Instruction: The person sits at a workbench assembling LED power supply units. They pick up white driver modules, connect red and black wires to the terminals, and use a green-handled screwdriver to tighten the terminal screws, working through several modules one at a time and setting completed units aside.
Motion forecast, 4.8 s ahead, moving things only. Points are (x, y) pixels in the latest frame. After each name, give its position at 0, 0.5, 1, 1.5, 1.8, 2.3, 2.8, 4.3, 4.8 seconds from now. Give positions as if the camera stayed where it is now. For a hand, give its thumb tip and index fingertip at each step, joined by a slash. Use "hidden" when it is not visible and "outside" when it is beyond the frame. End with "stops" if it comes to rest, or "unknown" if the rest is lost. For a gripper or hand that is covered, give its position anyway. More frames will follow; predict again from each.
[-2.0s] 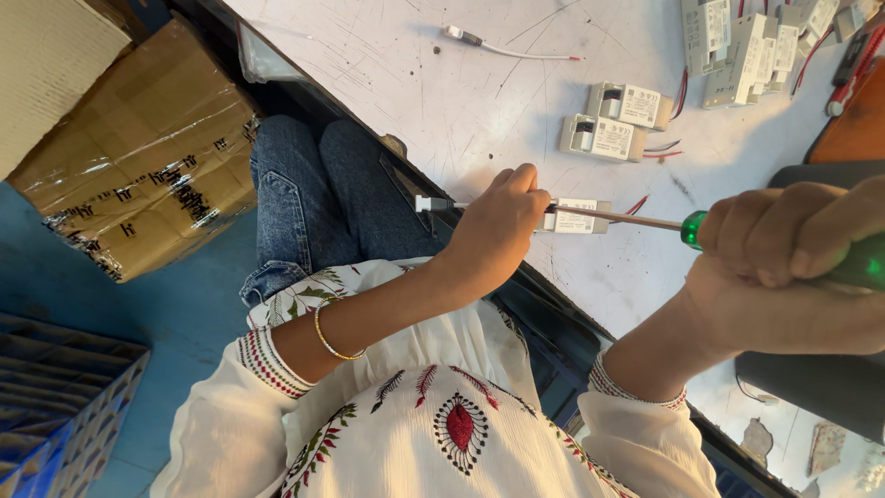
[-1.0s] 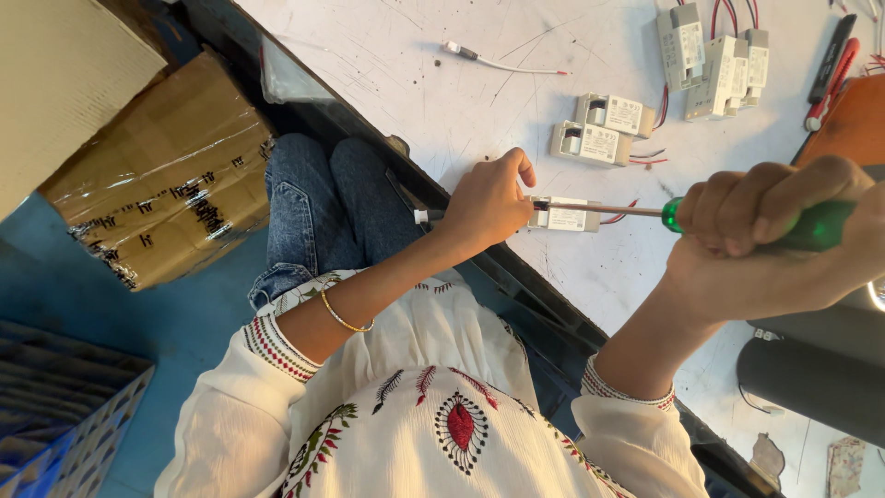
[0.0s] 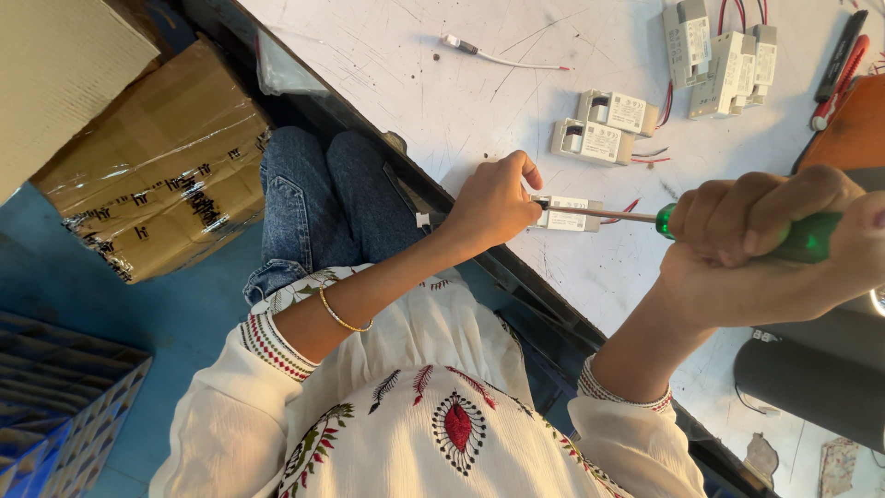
green-handled screwdriver: (669, 220) (684, 218) (681, 218) (697, 213) (695, 213) (748, 254) (643, 261) (647, 253) (733, 263)
white LED driver module: (564, 214) (573, 208) (576, 210) (576, 212) (582, 211) (582, 210) (573, 211) (581, 218) (590, 212)
short wire lead with white plug: (474, 214) (481, 213) (484, 213) (488, 204) (496, 206) (494, 198) (491, 198) (499, 183) (500, 188)
left hand: (527, 210)/(531, 188) (541, 209)/(533, 186) (542, 208)/(536, 185) (541, 197)/(540, 176) (546, 196)/(546, 178) (547, 201)/(536, 200) (550, 204)/(533, 198) (545, 214)/(552, 206) (556, 203)/(557, 196)
right hand: outside/(771, 250) outside/(778, 245) outside/(766, 247) outside/(787, 231) outside/(778, 228) (873, 233)/(801, 247) (567, 233)/(580, 190) (568, 239)/(580, 195) (857, 298)/(834, 308)

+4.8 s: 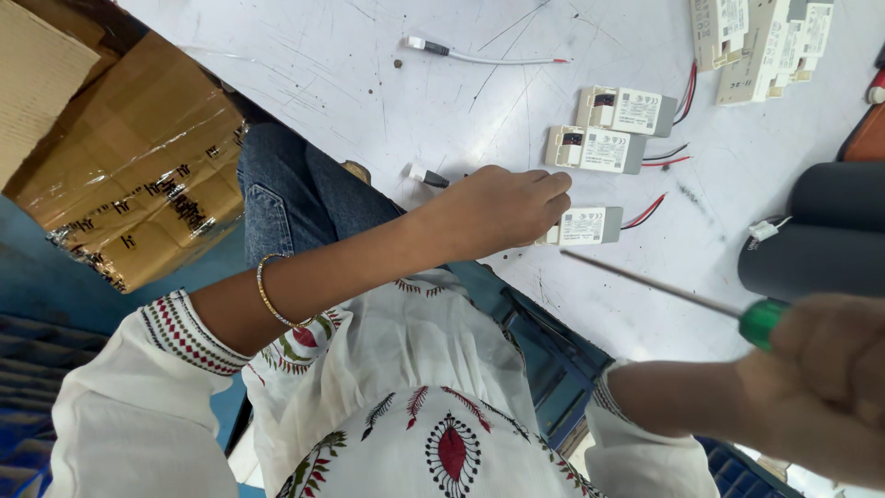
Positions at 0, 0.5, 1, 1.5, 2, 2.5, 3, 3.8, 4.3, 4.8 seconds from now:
green-handled screwdriver: (744, 317) (709, 281) (700, 268) (716, 265) (725, 260) (732, 247) (700, 209) (699, 218) stops
white LED driver module: (579, 225) (583, 225) (589, 224) (597, 223) (598, 223) (593, 225) (583, 221) (561, 231) (549, 228) (543, 225)
white LED driver module: (595, 149) (595, 149) (595, 149) (595, 149) (595, 149) (595, 149) (595, 149) (595, 149) (595, 149) (572, 159)
short wire lead with white plug: (474, 198) (473, 196) (484, 218) (492, 244) (502, 248) (495, 262) (473, 264) (459, 240) (444, 219) (443, 209)
left hand: (539, 214)/(540, 206) (540, 213)/(540, 206) (537, 220)/(541, 216) (534, 237)/(549, 226) (543, 241)/(558, 231) (551, 236)/(551, 227) (543, 221)/(538, 217) (520, 217)/(525, 213) (503, 208)/(503, 201) (496, 209)/(494, 197)
right hand: outside/(870, 383) (881, 338)/(824, 367) (852, 276)/(800, 334) outside/(822, 308) outside/(842, 306) outside/(841, 279) (638, 193)/(661, 194) (557, 253)/(571, 214) (601, 192)/(613, 161) (569, 163)/(574, 135)

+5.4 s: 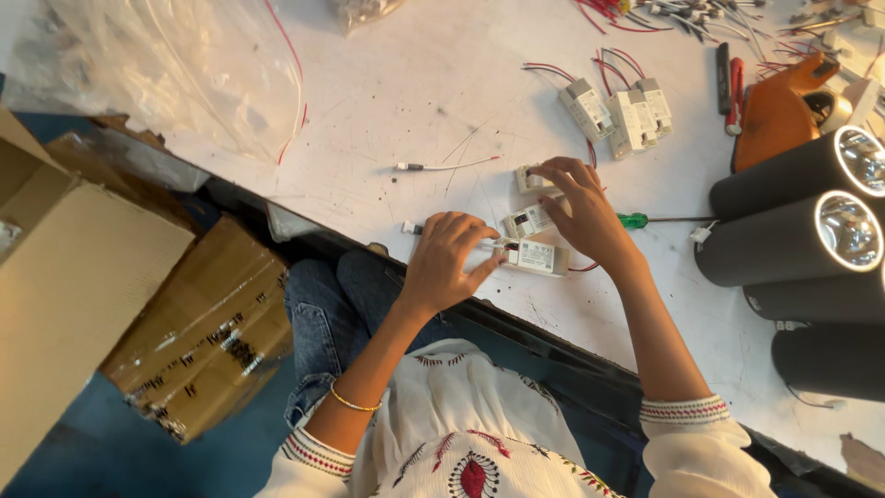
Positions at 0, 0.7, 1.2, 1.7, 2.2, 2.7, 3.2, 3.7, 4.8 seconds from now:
white LED driver module: (532, 256) (526, 261) (532, 142) (530, 96) (530, 96) (530, 96) (530, 96) (530, 96) hidden
white LED driver module: (534, 219) (532, 222) (532, 222) (532, 222) (529, 260) (549, 249) stops
short wire lead with white plug: (454, 238) (433, 251) (451, 109) (465, 48) (465, 48) (465, 48) hidden hidden hidden
short wire lead with white plug: (445, 167) (445, 167) (445, 167) (445, 167) (441, 171) (509, 285) (532, 290) (519, 314) (482, 263)
left hand: (503, 261)/(494, 235) (485, 267)/(489, 232) (453, 216)/(429, 174) (451, 203)/(434, 157) (488, 167)/(484, 168) (519, 274)/(520, 263) (529, 279)/(534, 276) (521, 316)/(524, 310) (526, 263)/(523, 259)
right hand: (543, 204)/(530, 172) (517, 228)/(511, 198) (524, 157)/(540, 120) (525, 168)/(522, 157) (525, 276)/(526, 245) (536, 270)/(531, 265) (548, 281)/(551, 281) (536, 321)/(543, 318) unknown

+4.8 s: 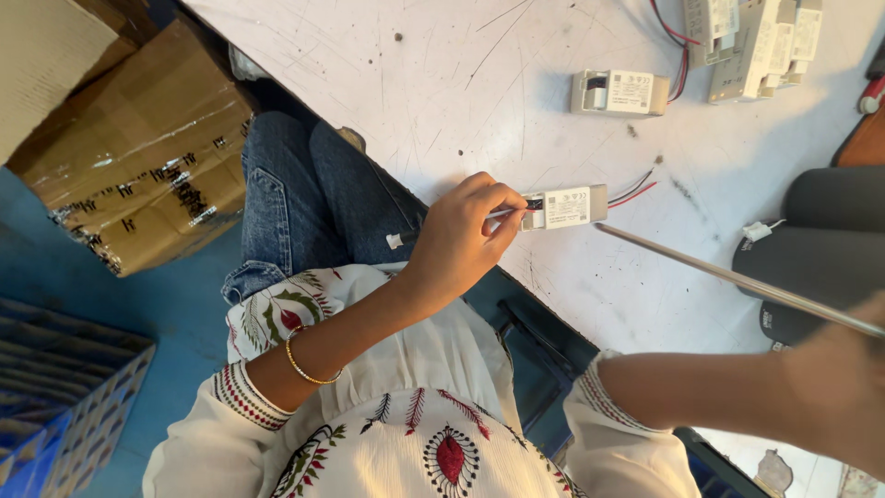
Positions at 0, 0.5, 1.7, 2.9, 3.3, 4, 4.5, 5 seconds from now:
green-handled screwdriver: hidden (686, 245) (681, 248) (699, 264) (677, 252) (669, 251) (662, 258) (660, 258)
left hand: (522, 215)/(520, 209) (524, 216)/(522, 210) (533, 217)/(526, 213) (528, 212)/(525, 203) (542, 214)/(530, 205) (526, 219)/(530, 202) stops

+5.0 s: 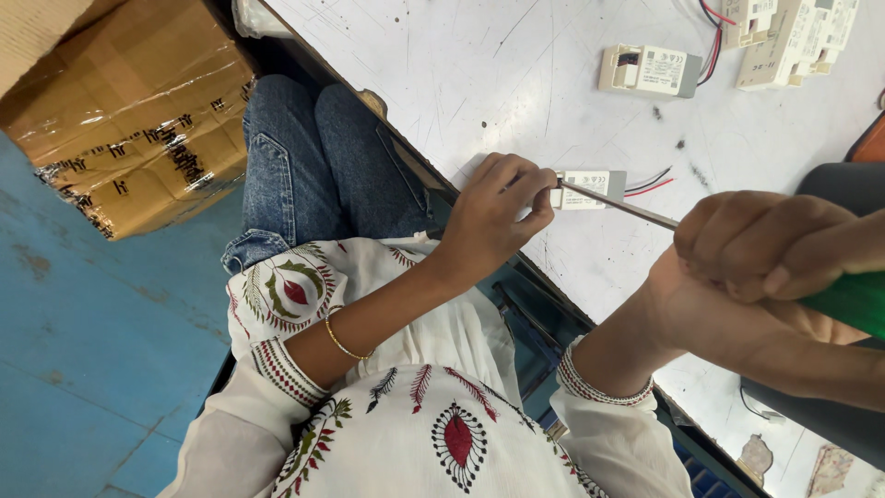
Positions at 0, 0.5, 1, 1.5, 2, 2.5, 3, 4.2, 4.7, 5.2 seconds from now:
green-handled screwdriver: (705, 235) (702, 235) (702, 233) (706, 229) (706, 228) (707, 228) (717, 213) (696, 210) (711, 220) (711, 220)
white LED driver module: (582, 190) (582, 191) (582, 190) (581, 189) (579, 189) (577, 189) (577, 190) (574, 175) (563, 190) (560, 194)
short wire lead with white plug: (485, 213) (485, 215) (479, 208) (475, 190) (474, 184) (474, 177) (475, 173) (474, 168) (472, 170) (467, 171)
left hand: (543, 202)/(550, 181) (541, 201)/(549, 181) (529, 204)/(543, 181) (519, 200)/(540, 183) (524, 195)/(547, 177) (519, 193)/(542, 173) (528, 192)/(545, 178) (529, 169)/(530, 165) (522, 177)/(538, 170) (523, 176)/(532, 167)
right hand: (883, 371)/(779, 264) outside/(776, 262) outside/(781, 255) outside/(772, 251) outside/(767, 252) outside/(777, 248) outside/(794, 238) (645, 193)/(664, 197) (556, 201)/(563, 166) (546, 190)/(555, 180)

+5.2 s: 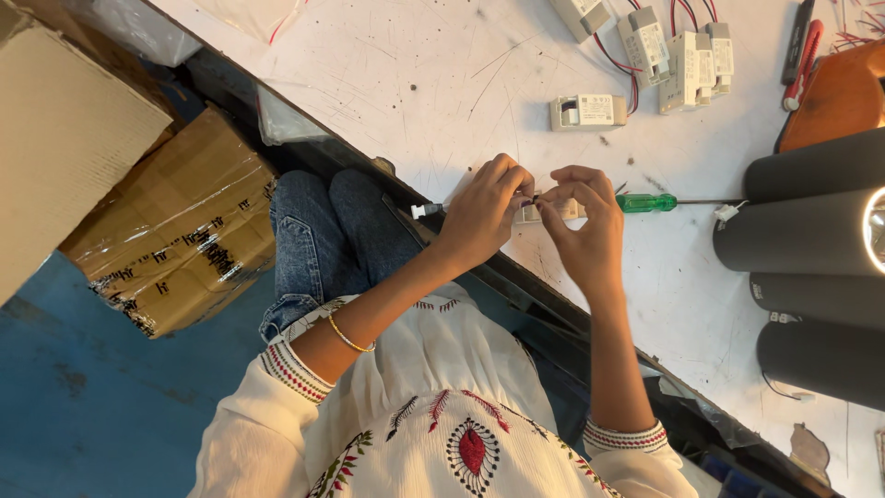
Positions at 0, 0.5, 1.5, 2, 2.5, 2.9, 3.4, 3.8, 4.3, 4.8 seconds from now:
green-handled screwdriver: (679, 202) (679, 202) (679, 202) (679, 202) (679, 202) (679, 202) (679, 202) (679, 202) (668, 206) (719, 209)
white LED driver module: (553, 209) (546, 206) (544, 211) (537, 210) (532, 213) (532, 214) (530, 213) (529, 214) (536, 212) (544, 209)
short wire lead with white plug: (473, 205) (464, 206) (457, 211) (450, 209) (447, 218) (447, 222) (448, 224) (447, 221) (451, 220) (459, 220)
left hand: (519, 201)/(525, 191) (515, 204)/(520, 194) (513, 217)/(514, 207) (506, 208)/(503, 198) (497, 211)/(501, 200) (497, 212)/(502, 200) (496, 212)/(500, 202) (495, 212)/(501, 202) (502, 207)/(502, 199) (513, 203)/(512, 198)
right hand: (540, 208)/(546, 198) (558, 214)/(571, 188) (529, 224)/(550, 192) (524, 227)/(543, 195) (517, 229)/(540, 199) (516, 230)/(540, 200) (515, 229)/(537, 200) (516, 230)/(537, 200) (607, 230)/(609, 201) (846, 223)/(779, 202)

